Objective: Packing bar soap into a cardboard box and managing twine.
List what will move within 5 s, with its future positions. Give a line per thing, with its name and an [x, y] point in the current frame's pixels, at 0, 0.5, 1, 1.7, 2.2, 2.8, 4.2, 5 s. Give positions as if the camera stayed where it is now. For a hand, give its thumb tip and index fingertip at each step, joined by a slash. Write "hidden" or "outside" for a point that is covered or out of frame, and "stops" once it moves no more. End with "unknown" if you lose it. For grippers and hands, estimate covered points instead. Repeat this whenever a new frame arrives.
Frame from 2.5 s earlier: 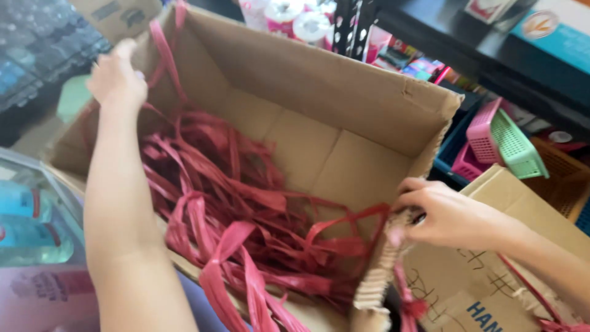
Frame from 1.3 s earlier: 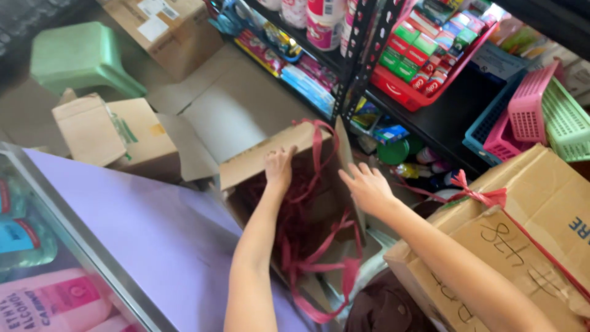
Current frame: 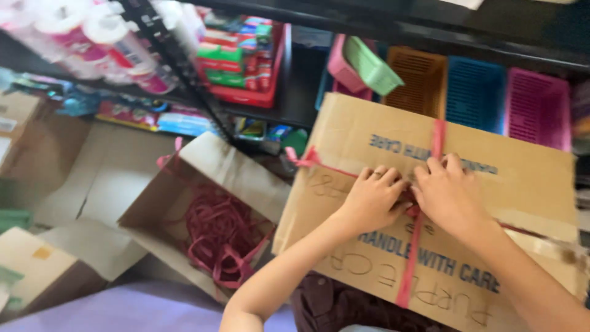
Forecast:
twine-tied 'Handle with care' box: [429, 212] [437, 228] [451, 250] [520, 293] outside outside outside outside
left hand: [407, 203]/[404, 184] [423, 220]/[424, 213] [444, 237]/[444, 231] [542, 297]/[544, 293] outside outside outside outside
right hand: [415, 188]/[423, 177] [426, 210]/[436, 210] [446, 232]/[459, 234] [539, 295]/[540, 301] outside outside outside outside

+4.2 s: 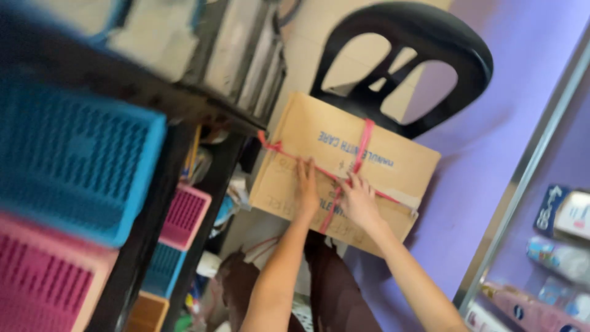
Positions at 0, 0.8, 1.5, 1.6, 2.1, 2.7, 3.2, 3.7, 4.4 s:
twine-tied 'Handle with care' box: [343, 175] [325, 256] stops
left hand: [312, 181]/[312, 159] outside outside outside outside outside outside outside outside
right hand: [338, 204]/[337, 180] [285, 291]/[268, 278] outside outside outside outside outside outside outside

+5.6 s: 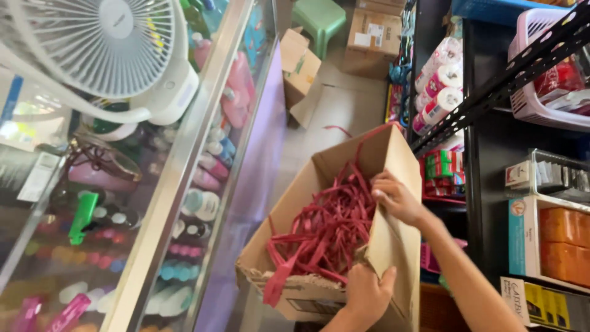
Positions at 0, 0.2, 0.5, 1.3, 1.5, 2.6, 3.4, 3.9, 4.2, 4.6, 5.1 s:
open cardboard box: [336, 231] [352, 232] [360, 212] [382, 227] [379, 216] [383, 309] outside outside outside outside outside
bundle of red plastic twine: [327, 226] [327, 226] [340, 200] [328, 186] [282, 177] [287, 236] [323, 282] [350, 306] outside outside outside
left hand: [394, 272]/[385, 268] [393, 279]/[390, 252] [343, 220]/[335, 169] [310, 205]/[314, 184] [267, 196]/[268, 183] [294, 311]/[297, 295] outside outside outside outside outside
right hand: [373, 197]/[373, 206] [384, 197]/[397, 207] [422, 235]/[435, 239] [409, 242]/[412, 249] [410, 257]/[423, 266] outside outside outside outside outside outside

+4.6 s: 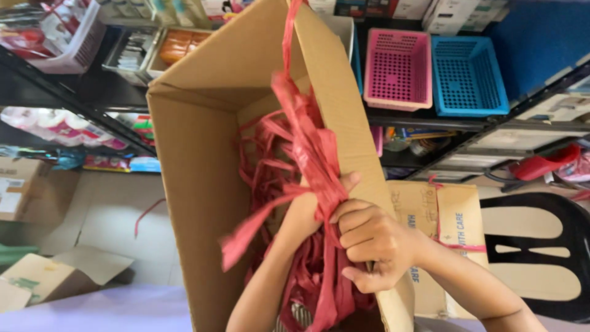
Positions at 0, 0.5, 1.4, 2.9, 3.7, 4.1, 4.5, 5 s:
open cardboard box: [272, 171] [310, 170] [379, 172] [478, 214] [457, 217] [480, 215] [521, 260] [451, 263]
bundle of red plastic twine: [304, 198] [342, 195] [424, 211] [488, 254] [518, 263] [500, 248] [523, 277] [433, 261]
left hand: [350, 183]/[333, 174] [393, 196]/[386, 190] [482, 254]/[487, 253] [531, 284]/[528, 285] [505, 268]/[503, 267] [511, 246]/[532, 251] [534, 273]/[548, 274] [403, 243]/[402, 242]
right hand: [349, 267]/[376, 257] [414, 176]/[412, 178] [508, 186]/[499, 142] outside [525, 256]/[528, 246] [511, 266]/[516, 260] [496, 310]/[524, 297] [425, 282]/[441, 272]

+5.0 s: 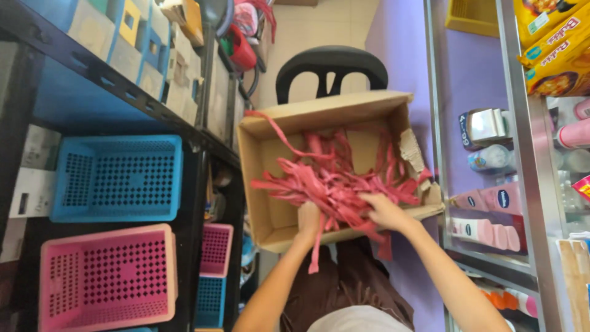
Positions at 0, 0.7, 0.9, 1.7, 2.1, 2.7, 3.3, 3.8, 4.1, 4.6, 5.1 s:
open cardboard box: [336, 171] [323, 195] stops
bundle of red plastic twine: [336, 184] [314, 177] [330, 183] [301, 212] outside outside outside stops
left hand: [323, 213]/[322, 213] [309, 164]/[295, 151] [334, 169]/[317, 160] [330, 268]/[311, 264] outside outside outside outside outside outside outside
right hand: [367, 214]/[353, 197] [362, 176]/[379, 151] [358, 168]/[358, 167] [320, 274]/[316, 268] outside outside outside [399, 273]/[402, 267] [475, 275]/[470, 268] outside outside

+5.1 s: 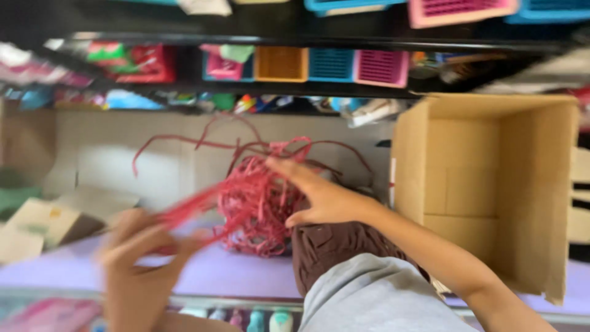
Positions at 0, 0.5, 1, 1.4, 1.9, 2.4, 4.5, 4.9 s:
open cardboard box: [481, 194] [481, 194] [477, 203] [481, 205] [493, 211] [482, 204] [457, 199] [457, 199]
left hand: [202, 239]/[172, 247] [292, 179]/[285, 157] [408, 175]/[430, 171] [439, 181]/[440, 182] [454, 179]/[452, 179] [438, 180]/[439, 179] [391, 117]/[392, 113] [417, 161]/[414, 154]
right hand: [288, 226]/[269, 161] [306, 189]/[300, 169] [411, 197]/[435, 179] [436, 214]/[440, 203] [445, 208]/[447, 200] [431, 207]/[439, 194] [452, 146]/[463, 135] [441, 182]/[457, 178]

